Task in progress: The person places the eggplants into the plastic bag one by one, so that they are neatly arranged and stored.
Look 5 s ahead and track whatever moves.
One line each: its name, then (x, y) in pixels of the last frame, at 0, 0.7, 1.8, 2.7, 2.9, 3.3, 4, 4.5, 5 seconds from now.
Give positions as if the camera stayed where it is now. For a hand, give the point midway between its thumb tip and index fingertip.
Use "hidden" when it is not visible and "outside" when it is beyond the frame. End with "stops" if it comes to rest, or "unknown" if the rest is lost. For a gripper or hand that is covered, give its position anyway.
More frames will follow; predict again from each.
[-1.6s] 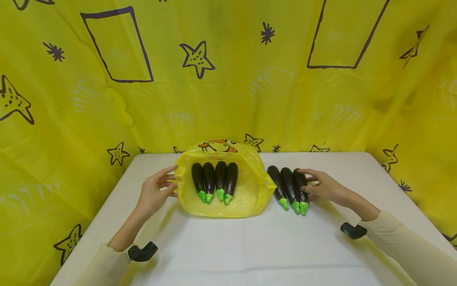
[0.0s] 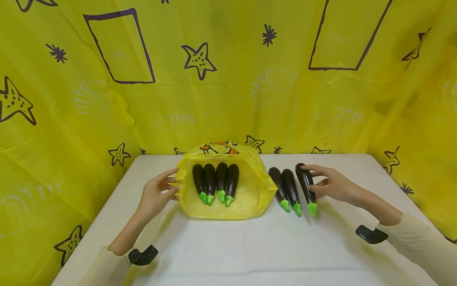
dark purple eggplant with green stem: (307, 186) (302, 187) (280, 192) (242, 195) (234, 193) (221, 189) (206, 181) (203, 179) (201, 179)
right hand: (308, 179) (304, 180) (282, 186) (243, 188) (235, 187) (222, 185) (208, 175) (204, 172) (203, 172)

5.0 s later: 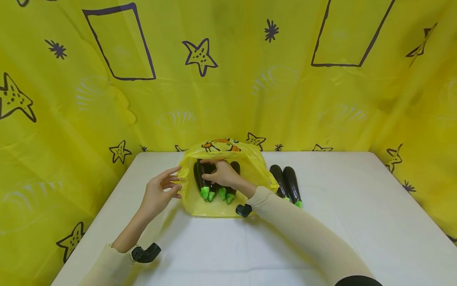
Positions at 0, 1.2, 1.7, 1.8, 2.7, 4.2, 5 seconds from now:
right hand: (204, 170) (209, 177) (214, 185) (215, 186) (244, 180) (294, 172) (293, 179)

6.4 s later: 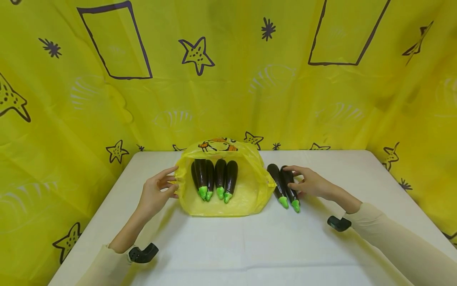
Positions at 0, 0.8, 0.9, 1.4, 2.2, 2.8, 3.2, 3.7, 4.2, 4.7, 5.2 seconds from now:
dark purple eggplant with green stem: (290, 186) (292, 186) (293, 186) (294, 185) (293, 187) (284, 195) (277, 195) (256, 195) (238, 193) (228, 186) (219, 178)
right hand: (289, 179) (291, 177) (291, 177) (293, 177) (293, 182) (284, 189) (277, 189) (257, 190) (237, 186) (227, 178) (218, 172)

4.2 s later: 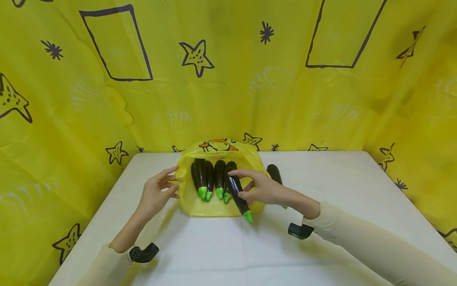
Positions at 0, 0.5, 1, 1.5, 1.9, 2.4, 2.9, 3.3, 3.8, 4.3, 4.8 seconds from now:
dark purple eggplant with green stem: (238, 192) (227, 186) (219, 179) (215, 176) stops
right hand: (237, 186) (227, 178) (218, 172) (214, 168) (213, 168) (214, 168) (215, 170) (217, 180) (221, 188) (234, 187) (256, 182)

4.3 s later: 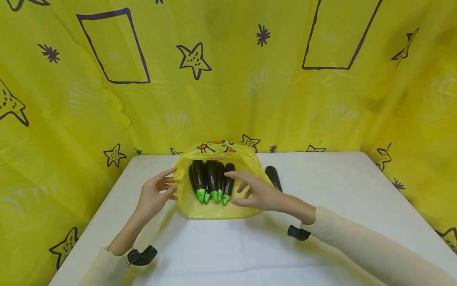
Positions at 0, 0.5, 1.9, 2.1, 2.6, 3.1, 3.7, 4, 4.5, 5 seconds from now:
right hand: (232, 189) (254, 184) (280, 174) (278, 175) (276, 178) (276, 178) (276, 179) (275, 179) (277, 180) (283, 177)

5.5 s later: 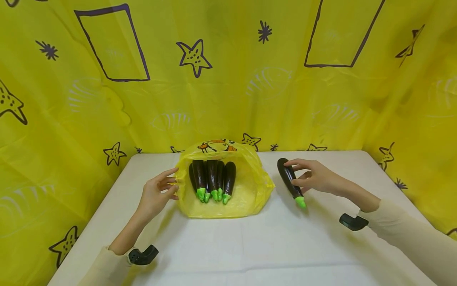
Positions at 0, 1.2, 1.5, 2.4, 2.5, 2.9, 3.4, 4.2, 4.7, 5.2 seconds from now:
dark purple eggplant with green stem: (291, 181) (292, 191) (284, 193) (246, 189) (240, 188) (230, 184) (225, 177) stops
right hand: (292, 176) (293, 185) (285, 187) (246, 185) (242, 184) (231, 180) (227, 172) stops

